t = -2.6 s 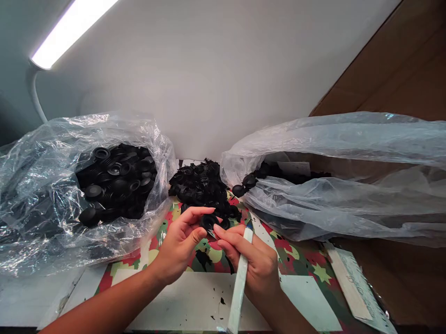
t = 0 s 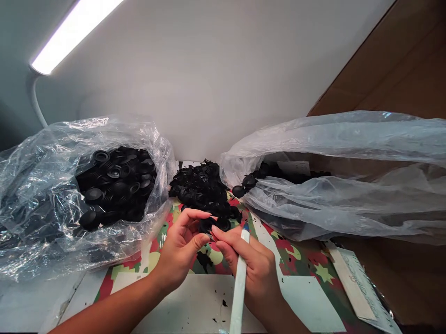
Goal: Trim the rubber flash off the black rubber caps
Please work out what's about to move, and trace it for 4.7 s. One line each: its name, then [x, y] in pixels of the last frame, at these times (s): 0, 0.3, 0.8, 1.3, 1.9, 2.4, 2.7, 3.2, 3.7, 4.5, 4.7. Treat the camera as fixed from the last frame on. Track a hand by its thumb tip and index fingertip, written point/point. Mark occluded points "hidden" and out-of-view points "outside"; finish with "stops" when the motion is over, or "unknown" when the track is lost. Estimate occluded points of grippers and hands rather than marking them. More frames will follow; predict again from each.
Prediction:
white flat trimming stick: [240, 281] [238, 281] [238, 281] [251, 280] [240, 282] [232, 279] [231, 280] [230, 280] [267, 278] [258, 276] [247, 275]
left hand: [211, 233]/[209, 218] [211, 234]/[208, 219] [214, 235]/[212, 220] [211, 233]/[213, 220] [209, 229]/[206, 219] [206, 227]/[202, 217] [206, 228]/[201, 218] [206, 230]/[201, 219] [207, 227]/[204, 216] [206, 228]/[208, 204] [204, 228]/[208, 207]
right hand: [221, 241]/[210, 230] [218, 242]/[208, 232] [220, 242]/[210, 232] [225, 238]/[213, 232] [223, 244]/[211, 227] [218, 238]/[205, 226] [217, 238]/[203, 227] [217, 240]/[203, 229] [241, 226]/[223, 215] [235, 240]/[221, 213] [224, 239]/[213, 219]

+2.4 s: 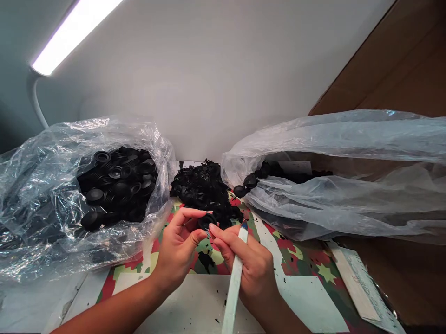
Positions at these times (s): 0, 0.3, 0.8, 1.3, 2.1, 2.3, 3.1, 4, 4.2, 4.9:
white flat trimming stick: [235, 280] [234, 281] [233, 281] [270, 279] [261, 277] [250, 276] [239, 276] [238, 277] [236, 278] [230, 279]
left hand: [208, 227]/[204, 217] [208, 229]/[203, 218] [208, 230]/[203, 220] [209, 228]/[206, 217] [208, 229]/[209, 205] [207, 228]/[210, 207] [206, 228]/[206, 214] stops
right hand: [220, 238]/[207, 226] [219, 238]/[205, 228] [219, 240]/[205, 230] [243, 226]/[225, 216] [237, 241]/[223, 213] [226, 240]/[215, 219] [218, 237]/[205, 223] stops

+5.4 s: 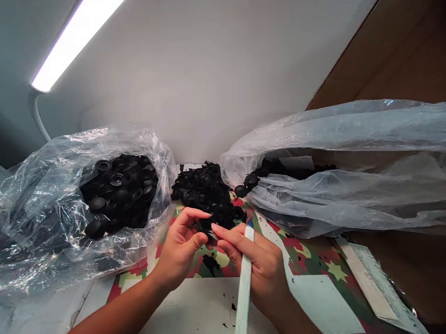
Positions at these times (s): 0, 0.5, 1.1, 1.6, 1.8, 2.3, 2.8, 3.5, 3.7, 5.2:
white flat trimming stick: [245, 279] [239, 280] [245, 279] [237, 282] [234, 281] [243, 280] [238, 282] [263, 278] [258, 278] [243, 277]
left hand: [208, 233]/[208, 218] [207, 234]/[207, 219] [210, 235]/[207, 219] [212, 235]/[204, 220] [212, 236]/[203, 220] [213, 237]/[203, 220] [218, 239]/[205, 222] [194, 213]/[205, 204] [210, 233]/[210, 204] [205, 229]/[211, 203]
right hand: [222, 241]/[210, 227] [220, 239]/[208, 228] [220, 237]/[210, 227] [217, 240]/[206, 228] [216, 240]/[205, 228] [217, 238]/[207, 228] [217, 241]/[205, 230] [238, 231]/[227, 222] [233, 234]/[223, 223] [220, 239]/[207, 228]

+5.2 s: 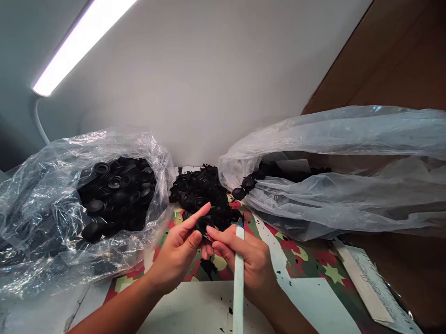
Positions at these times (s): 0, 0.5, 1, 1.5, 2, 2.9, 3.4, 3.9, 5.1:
white flat trimming stick: [239, 279] [237, 279] [241, 279] [236, 280] [232, 281] [232, 282] [232, 281] [256, 278] [242, 282]
left hand: [202, 231]/[208, 206] [203, 230]/[210, 206] [205, 234]/[210, 207] [205, 234]/[210, 206] [207, 232]/[209, 206] [208, 235]/[211, 207] [209, 236]/[211, 206] [204, 232]/[209, 203] [208, 238]/[210, 205]
right hand: [216, 241]/[204, 230] [218, 240]/[204, 228] [217, 241]/[205, 230] [216, 240]/[203, 230] [216, 241]/[203, 228] [214, 241]/[203, 230] [216, 238]/[205, 229] [232, 233]/[220, 220] [221, 243]/[205, 231]

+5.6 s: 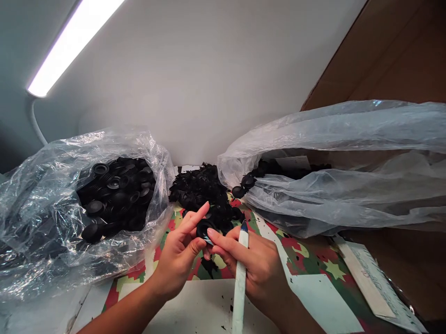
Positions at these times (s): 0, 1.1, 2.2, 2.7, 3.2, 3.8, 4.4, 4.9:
white flat trimming stick: [240, 281] [263, 277] [246, 284] [250, 243] [254, 252] [258, 233] [243, 245] [233, 242]
left hand: [207, 236]/[207, 204] [205, 234]/[204, 201] [216, 241]/[214, 230] [203, 228]/[209, 221] [206, 227]/[213, 223] [212, 234]/[223, 218] [214, 230]/[202, 209] [214, 236]/[199, 200]
right hand: [221, 243]/[204, 231] [237, 223]/[222, 216] [223, 268]/[213, 226] [216, 212]/[222, 225] [219, 215]/[223, 237] [237, 197]/[231, 207] [219, 217]/[217, 217] [213, 226]/[213, 220]

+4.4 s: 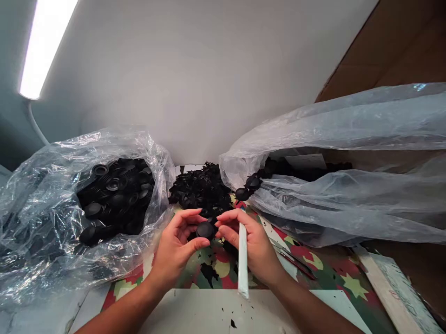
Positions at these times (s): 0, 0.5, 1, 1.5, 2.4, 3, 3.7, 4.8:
white flat trimming stick: [243, 257] [233, 252] [254, 260] [278, 232] [239, 254] [239, 249] [264, 221] [243, 253]
black rubber cap: [206, 231] [206, 231] [122, 177] hidden hidden hidden hidden hidden
black rubber cap: hidden hidden hidden hidden [198, 226] [201, 222] [190, 220] [200, 225]
left hand: [211, 238]/[200, 214] [212, 244]/[196, 205] [122, 181]/[122, 172] [198, 229]/[196, 227] [199, 235]/[199, 211] [202, 226]/[195, 219] [188, 215]/[184, 208] [202, 225]/[189, 240]
right hand: [217, 224]/[217, 223] [211, 233]/[211, 226] [233, 225]/[219, 219] [247, 203]/[229, 205] [207, 232]/[209, 239] [215, 221]/[208, 222] [239, 200]/[238, 205] [211, 227]/[210, 236]

